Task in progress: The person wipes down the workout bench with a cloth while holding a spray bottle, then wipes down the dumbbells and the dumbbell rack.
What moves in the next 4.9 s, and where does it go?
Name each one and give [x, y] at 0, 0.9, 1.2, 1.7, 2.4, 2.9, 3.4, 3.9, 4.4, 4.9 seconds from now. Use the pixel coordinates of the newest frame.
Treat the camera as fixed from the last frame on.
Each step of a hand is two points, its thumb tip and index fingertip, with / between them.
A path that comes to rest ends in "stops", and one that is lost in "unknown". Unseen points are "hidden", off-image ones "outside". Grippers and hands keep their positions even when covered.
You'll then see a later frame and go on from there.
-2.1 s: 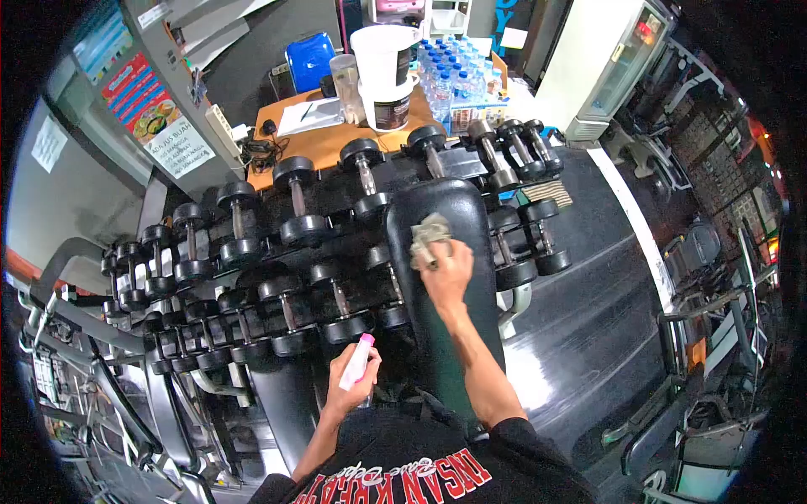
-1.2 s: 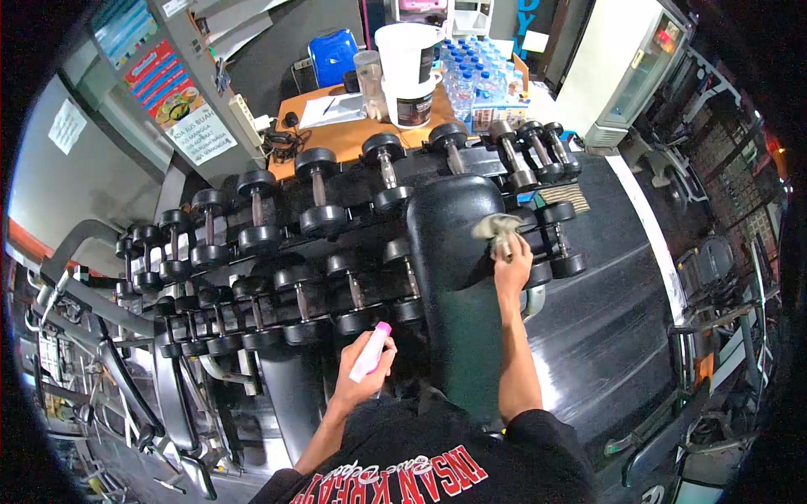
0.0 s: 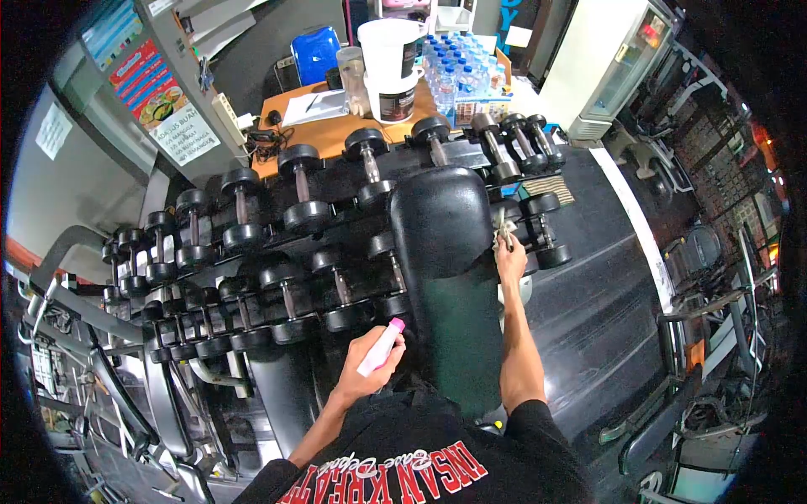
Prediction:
beige cleaning cloth: [504, 232] [502, 242] [426, 247] [491, 216] [425, 202] [426, 190] [484, 178] [502, 245] [390, 180] [402, 266]
small spray bottle with pink cap: [381, 348] [375, 331] [378, 330] [362, 331] [378, 333] [390, 326] [387, 326] [392, 334] [365, 348] [339, 363]
left hand: [400, 349]/[399, 345] [393, 335]/[393, 330] [397, 332]/[397, 326] [385, 332]/[385, 325] [397, 333]/[398, 327] [408, 329]/[409, 324] [403, 326]/[404, 321] [407, 337]/[409, 330] [381, 348]/[381, 342] [358, 361]/[357, 356]
right hand: [495, 241]/[501, 234] [500, 254]/[506, 247] [421, 274]/[425, 258] [490, 229]/[500, 214] [434, 221]/[434, 204] [430, 218]/[428, 198] [491, 178]/[491, 178] [501, 248]/[506, 244] [397, 195]/[390, 190] [393, 289]/[395, 281]

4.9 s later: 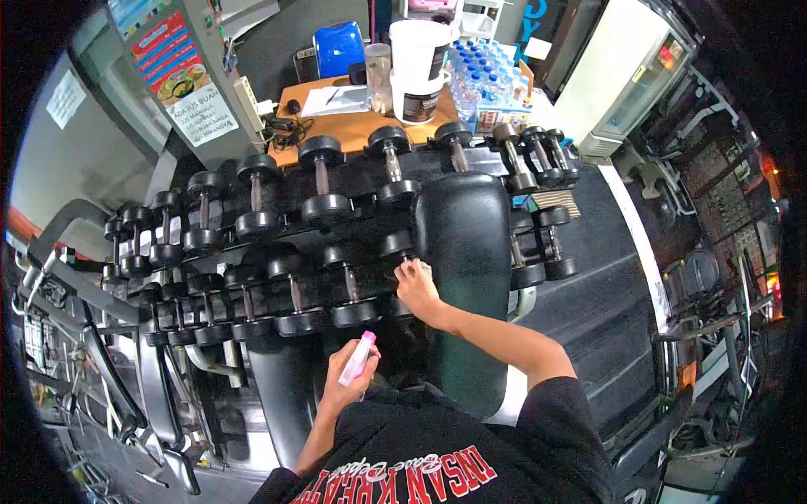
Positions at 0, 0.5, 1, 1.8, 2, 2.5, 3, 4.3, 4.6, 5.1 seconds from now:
beige cleaning cloth: [420, 267] [441, 285] [517, 263] [512, 267] [460, 267] [488, 273] [458, 269] [518, 417] [530, 412] [547, 413]
small spray bottle with pink cap: [357, 360] [362, 362] [379, 358] [388, 363] [400, 359] [386, 354] [370, 361] [404, 419] [414, 416] [441, 420]
left hand: [377, 359]/[375, 354] [381, 364]/[381, 360] [398, 360]/[398, 355] [403, 364]/[404, 359] [415, 362]/[415, 357] [403, 355]/[403, 350] [387, 363]/[387, 358] [432, 426]/[420, 412] [433, 414]/[428, 412] [455, 420]/[450, 419]
right hand: [410, 289]/[411, 281] [463, 300]/[453, 293] [520, 266]/[525, 263] [499, 281]/[509, 270] [455, 291]/[455, 280] [502, 280]/[500, 269] [452, 284]/[457, 272] [530, 417]/[523, 411] [542, 415]/[535, 406] [560, 414]/[554, 404]

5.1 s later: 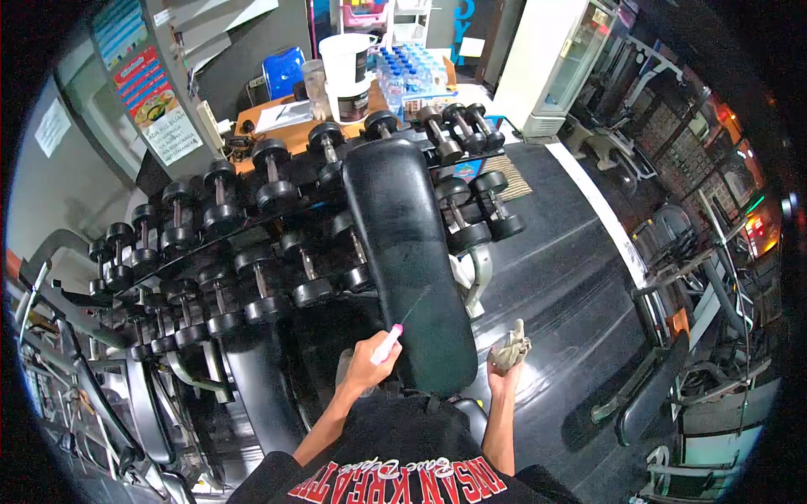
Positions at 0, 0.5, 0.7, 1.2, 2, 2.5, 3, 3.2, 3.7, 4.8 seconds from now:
beige cleaning cloth: [511, 349] [499, 339] [499, 337] [430, 217] [356, 250] [452, 243] [362, 272] [416, 260] [366, 277] [372, 297]
small spray bottle with pink cap: [385, 346] [376, 363] [385, 362] [373, 362] [355, 359] [352, 365] [360, 356] [366, 358] [356, 365] [341, 357]
left hand: [398, 345]/[394, 345] [387, 364]/[380, 362] [397, 362]/[389, 360] [388, 360]/[384, 354] [370, 358]/[367, 352] [366, 363]/[363, 357] [374, 355]/[371, 350] [379, 356]/[376, 351] [369, 361]/[367, 357] [356, 353]/[354, 349]
right hand: [524, 348]/[516, 339] [512, 339]/[504, 331] [514, 332]/[504, 323] [424, 233]/[432, 217] [377, 268]/[370, 257] [452, 254]/[453, 242] [387, 284]/[375, 281] [435, 267]/[426, 261] [392, 291]/[380, 283] [388, 305]/[380, 303]

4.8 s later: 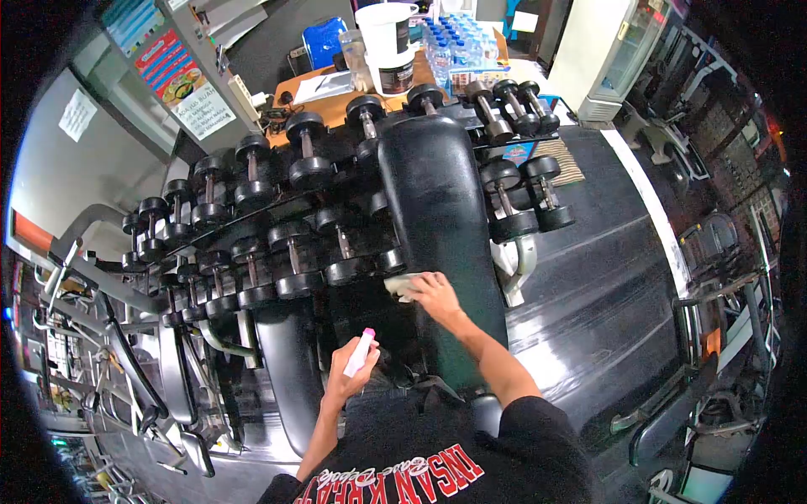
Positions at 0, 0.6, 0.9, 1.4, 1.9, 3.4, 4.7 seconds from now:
beige cleaning cloth: [403, 286] [487, 248] [409, 237] [476, 266] [447, 274] [491, 271] [400, 308]
small spray bottle with pink cap: [359, 353] [356, 353] [366, 350] [367, 357] [365, 357] [360, 369] [380, 372]
left hand: [375, 351]/[374, 346] [373, 353]/[369, 347] [382, 349]/[381, 343] [382, 355]/[380, 350] [381, 356]/[380, 351] [377, 366]/[375, 360] [397, 369]/[394, 363]
right hand: [419, 297]/[411, 293] [477, 259]/[482, 245] [411, 268]/[404, 261] [492, 276]/[486, 269] [432, 293]/[434, 277] [483, 274]/[493, 265] [414, 318]/[413, 309]

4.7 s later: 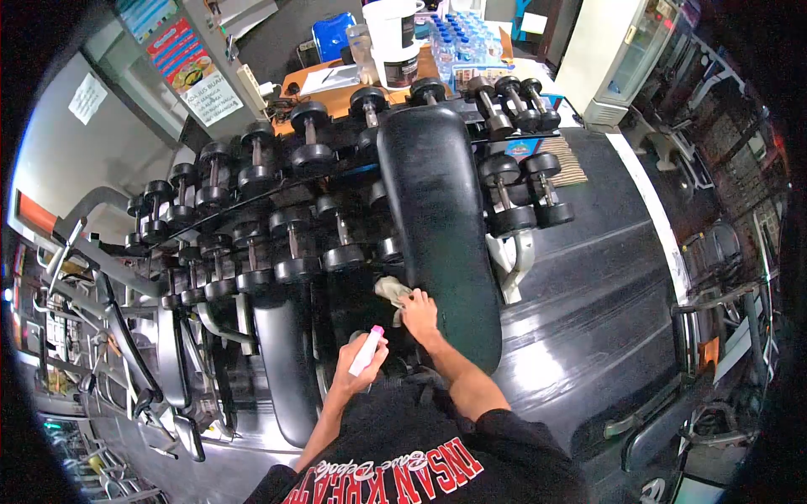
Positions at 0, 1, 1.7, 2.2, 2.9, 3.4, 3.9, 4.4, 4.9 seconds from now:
beige cleaning cloth: [393, 294] [380, 310] [405, 256] [499, 279] [372, 309] [457, 214] [465, 272] [480, 247] [499, 232]
small spray bottle with pink cap: [367, 352] [357, 350] [345, 357] [352, 353] [358, 351] [352, 356] [363, 350] [362, 348] [374, 344]
left hand: [384, 349]/[382, 343] [374, 348]/[372, 343] [361, 354]/[359, 349] [369, 352]/[367, 346] [374, 350]/[373, 344] [369, 354]/[367, 349] [379, 349]/[378, 343] [380, 346]/[377, 340] [392, 345]/[391, 339]
right hand: [407, 304]/[407, 296] [388, 306]/[394, 298] [416, 270]/[407, 260] [500, 287]/[499, 280] [386, 302]/[385, 298] [463, 233]/[463, 217] [477, 278]/[479, 270] [482, 259]/[484, 246] [504, 238]/[508, 230]

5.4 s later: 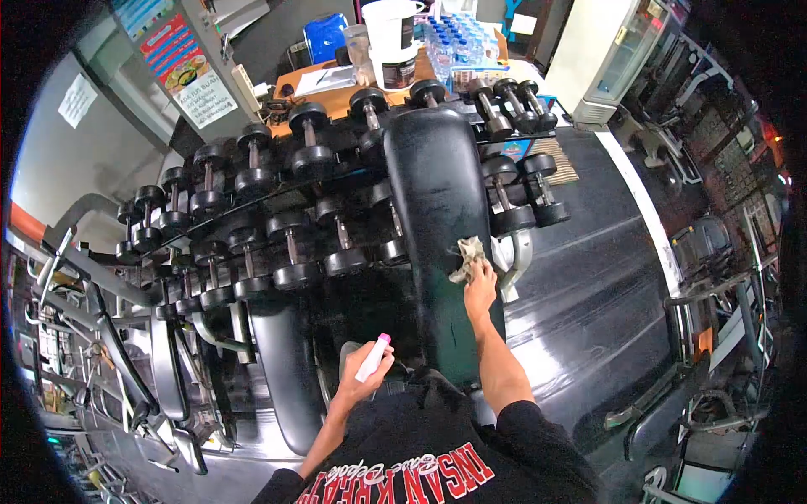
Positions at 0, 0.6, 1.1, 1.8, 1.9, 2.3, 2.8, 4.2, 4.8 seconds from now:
beige cleaning cloth: [468, 260] [514, 354] [501, 417] [522, 420] [526, 412] [501, 362] [456, 290] [502, 292] [444, 300]
small spray bottle with pink cap: [373, 358] [382, 390] [369, 431] [395, 444] [400, 444] [412, 438] [386, 416] [408, 420] [429, 422]
left hand: [389, 358]/[388, 352] [396, 397]/[397, 390] [381, 436]/[376, 434] [407, 445]/[401, 444] [414, 444]/[410, 442] [426, 437]/[424, 434] [400, 416]/[398, 413] [422, 418]/[420, 413] [443, 419]/[441, 414]
right hand: [472, 281]/[474, 263] [519, 360]/[521, 354] [508, 428]/[512, 420] [527, 428]/[528, 420] [531, 418]/[533, 410] [510, 365]/[511, 357] [454, 309]/[456, 298] [494, 301]/[500, 293] [450, 321]/[448, 307]

